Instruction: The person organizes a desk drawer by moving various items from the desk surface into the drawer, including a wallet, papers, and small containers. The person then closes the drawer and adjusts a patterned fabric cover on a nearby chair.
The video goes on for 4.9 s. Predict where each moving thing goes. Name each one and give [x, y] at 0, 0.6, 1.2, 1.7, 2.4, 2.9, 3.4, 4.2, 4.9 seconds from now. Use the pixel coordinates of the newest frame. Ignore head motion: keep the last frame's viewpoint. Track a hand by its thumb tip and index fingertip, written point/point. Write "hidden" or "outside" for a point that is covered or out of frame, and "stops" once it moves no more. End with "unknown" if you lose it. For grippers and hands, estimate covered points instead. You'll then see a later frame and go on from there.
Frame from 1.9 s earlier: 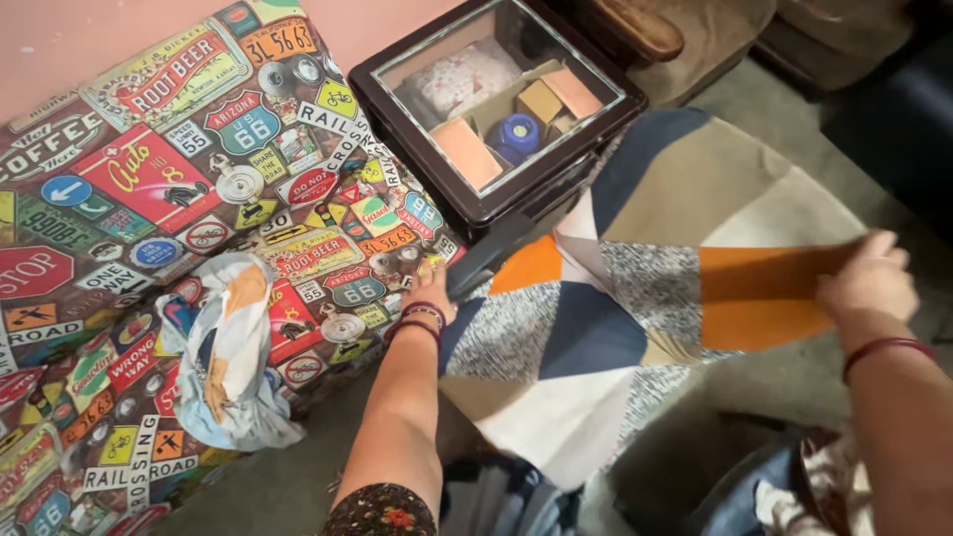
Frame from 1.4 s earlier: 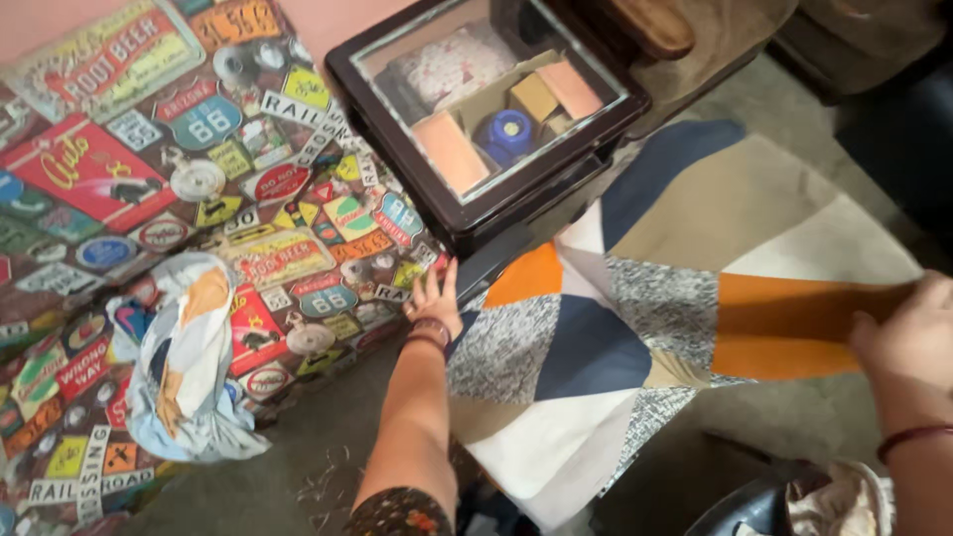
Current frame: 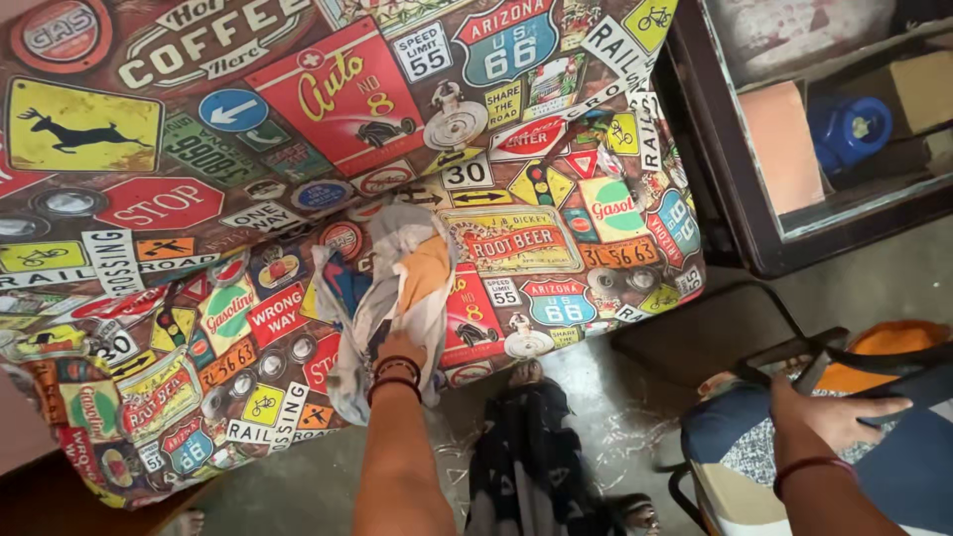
office chair with geometric patterned cover: [871, 447] [868, 447] [935, 489] outside stops
geometric patterned stretch fabric cover: [414, 275] [414, 266] [633, 317] outside outside hidden outside outside hidden
left hand: [426, 345]/[401, 326] [443, 324]/[421, 318] [576, 320]/[606, 292] outside outside outside outside outside outside
right hand: [780, 372]/[917, 407] [758, 377]/[904, 406] [741, 370]/[715, 401] outside unknown

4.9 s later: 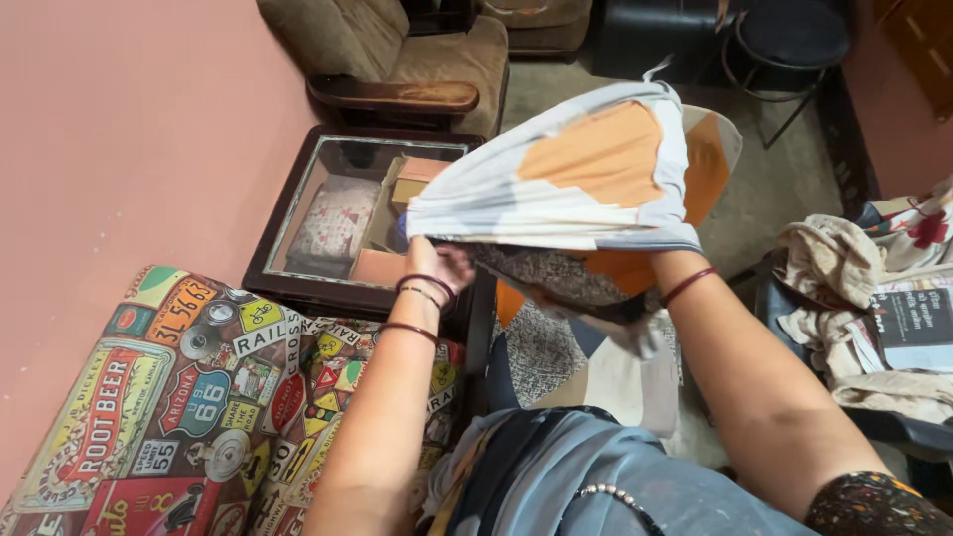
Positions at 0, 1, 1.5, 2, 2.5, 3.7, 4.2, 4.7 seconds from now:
geometric patterned stretch fabric cover: [573, 194] [617, 257] [672, 278] [723, 257] [681, 258] [652, 274] [670, 259] [671, 194]
left hand: [409, 204]/[453, 230] [485, 208]/[498, 201] [576, 202]/[586, 187] [626, 188]/[628, 172] [590, 215]/[583, 200] [565, 197]/[544, 182] [583, 222]/[556, 218] [606, 165]/[583, 162]
right hand: [626, 147]/[612, 123] [709, 210]/[721, 176] [834, 260]/[787, 236] [881, 238]/[836, 215] [779, 240]/[745, 227] [748, 254]/[722, 240] [768, 225]/[742, 211] [739, 149]/[731, 136]

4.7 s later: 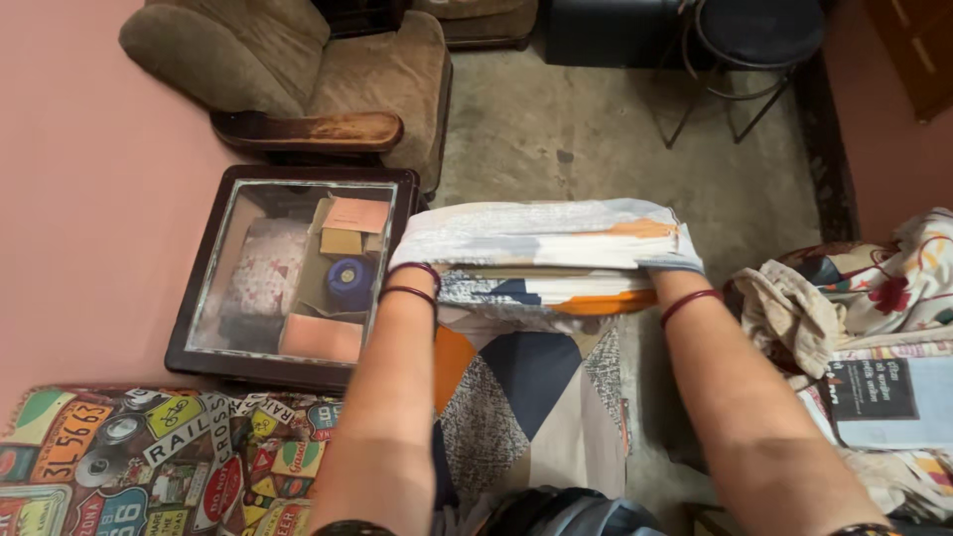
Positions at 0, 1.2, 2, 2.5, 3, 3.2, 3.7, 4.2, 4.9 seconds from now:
geometric patterned stretch fabric cover: [546, 256] [544, 253] [540, 253] [528, 255] [509, 254] [515, 253] [527, 252] [517, 250] [521, 244]
left hand: [476, 233]/[459, 225] [441, 200]/[484, 212] [453, 202]/[453, 213] [414, 208]/[422, 208] [387, 250]/[383, 248] [389, 240]/[387, 240] [471, 228]/[457, 209] [578, 279]/[575, 270] [564, 287]/[571, 268]
right hand: [603, 210]/[600, 191] [608, 194]/[597, 206] [595, 240]/[606, 215] [678, 226]/[678, 225] [626, 209]/[641, 206] [645, 216]/[659, 221] [661, 243]/[669, 252] [648, 255]/[651, 260] [645, 280]/[650, 276]

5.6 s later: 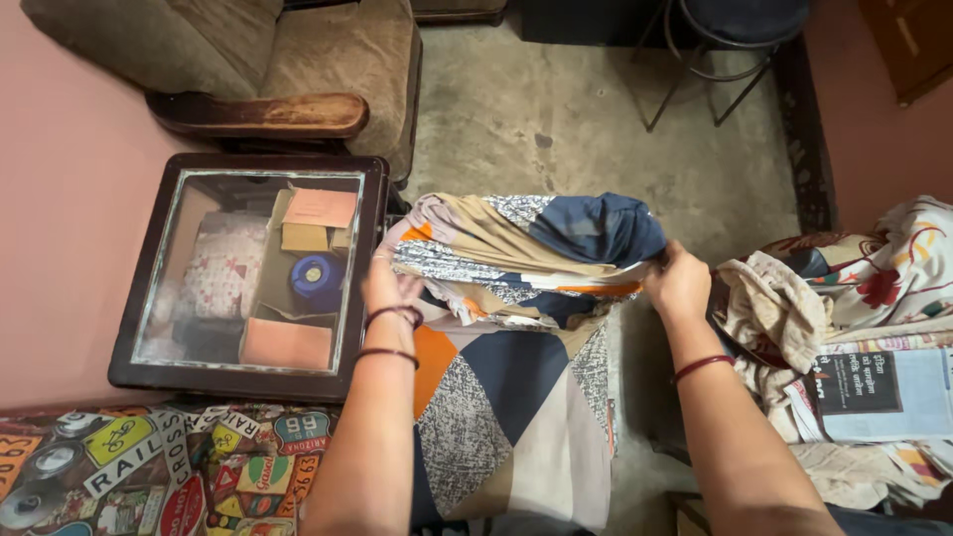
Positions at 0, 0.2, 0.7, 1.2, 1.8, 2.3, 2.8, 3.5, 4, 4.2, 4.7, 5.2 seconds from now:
geometric patterned stretch fabric cover: [526, 253] [523, 252] [527, 265] [547, 261] [577, 250] [556, 248] [530, 234] [549, 259] [562, 269] [559, 270] [551, 280] [548, 279]
left hand: [388, 242]/[395, 251] [383, 253]/[403, 240] [394, 252]/[427, 249] [412, 270]/[428, 279] [428, 288]/[435, 304] [413, 299]/[413, 314] [440, 241]/[430, 244] [425, 255]/[419, 253] [508, 259]/[497, 217] [562, 252]/[565, 210] [555, 190]/[551, 191] [618, 233]/[573, 201]
right hand: [654, 260]/[662, 248] [629, 274]/[666, 245] [448, 334]/[453, 275] [450, 303]/[447, 293] [460, 315]/[458, 305] [455, 321]/[453, 305] [462, 201]/[460, 194] [478, 189]/[482, 187] [681, 245]/[700, 221] [678, 238]/[685, 229] [688, 242]/[690, 239] [672, 288]/[670, 277]

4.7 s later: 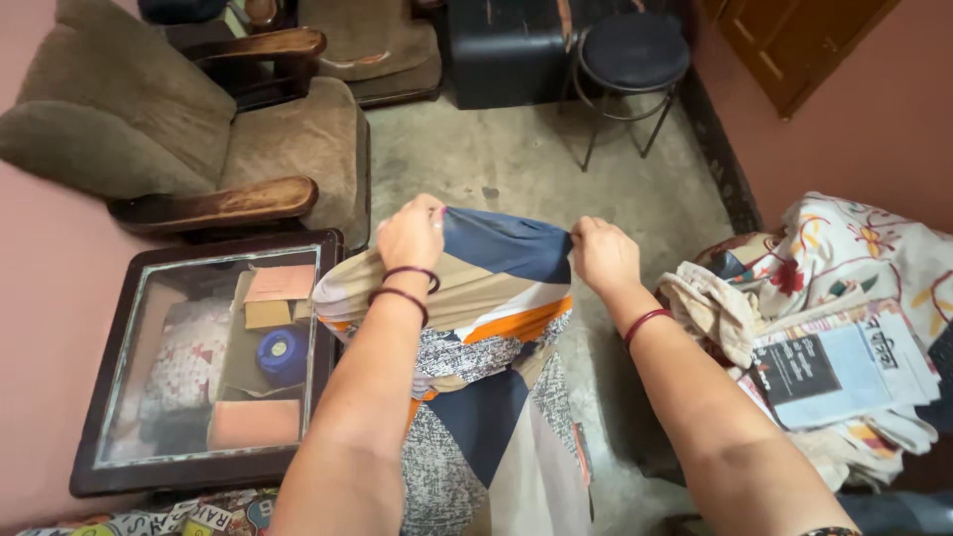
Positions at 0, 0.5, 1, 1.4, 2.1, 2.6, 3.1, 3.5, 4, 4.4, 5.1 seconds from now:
geometric patterned stretch fabric cover: [454, 295] [453, 294] [448, 300] [449, 302] [441, 293] [440, 285] [470, 276] [483, 285] [451, 282] [482, 278] [502, 279]
left hand: [441, 211]/[438, 212] [498, 240]/[459, 218] [496, 268]/[462, 224] [498, 265]/[463, 220] [545, 345]/[527, 296] [536, 366]/[519, 316] [443, 335]/[433, 332] [339, 340]/[374, 336] [359, 338]/[376, 327] [374, 334]/[389, 345] [388, 341]/[406, 353]
right hand: [574, 239]/[576, 236] [576, 284]/[575, 275] [558, 297]/[571, 290] [565, 298]/[570, 291] [564, 315]/[571, 305] [557, 300]/[567, 288] [556, 297]/[562, 296] [538, 343]/[566, 325] [371, 367]/[365, 337] [390, 356]/[390, 348] [399, 358]/[394, 358]

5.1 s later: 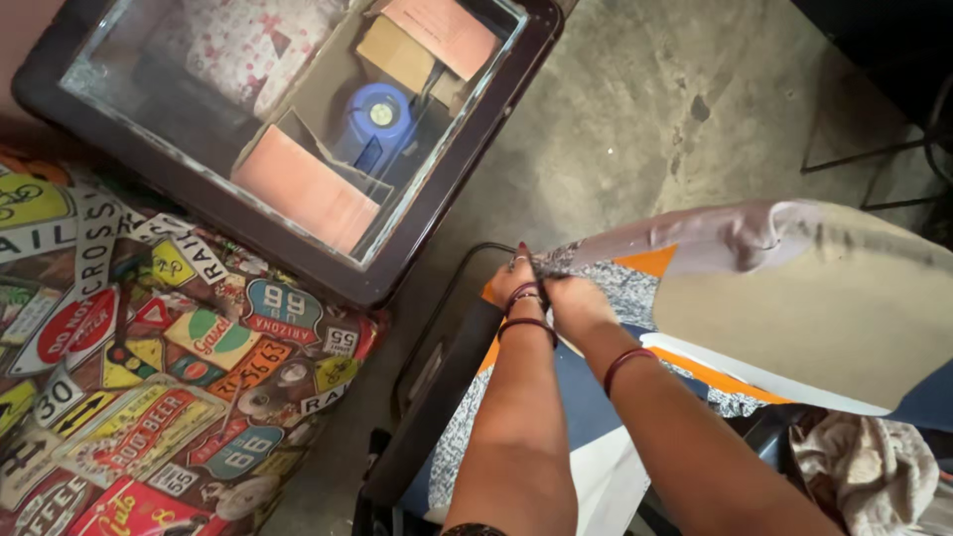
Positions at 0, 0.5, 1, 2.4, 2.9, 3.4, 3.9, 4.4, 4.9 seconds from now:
office chair with geometric patterned cover: [596, 395] [596, 395] [596, 395] [596, 395] [596, 395] [596, 395] [596, 395] [596, 395] [626, 305]
geometric patterned stretch fabric cover: [759, 310] [758, 296] [785, 305] [859, 415] [831, 399] [837, 392] [820, 403] [842, 295] [781, 242]
left hand: [522, 243]/[523, 264] [501, 249]/[503, 275] [748, 405]/[748, 382] outside [951, 487]/outside [810, 481]/outside outside/[715, 485] [637, 484]/[667, 409] [644, 313]/[648, 260]
right hand: [558, 300]/[548, 292] [539, 306]/[536, 295] [825, 401]/[857, 392] outside [900, 432]/[911, 418] [854, 474]/[845, 466] [761, 479]/[755, 463] [764, 448]/[760, 430] [801, 321]/[819, 282]

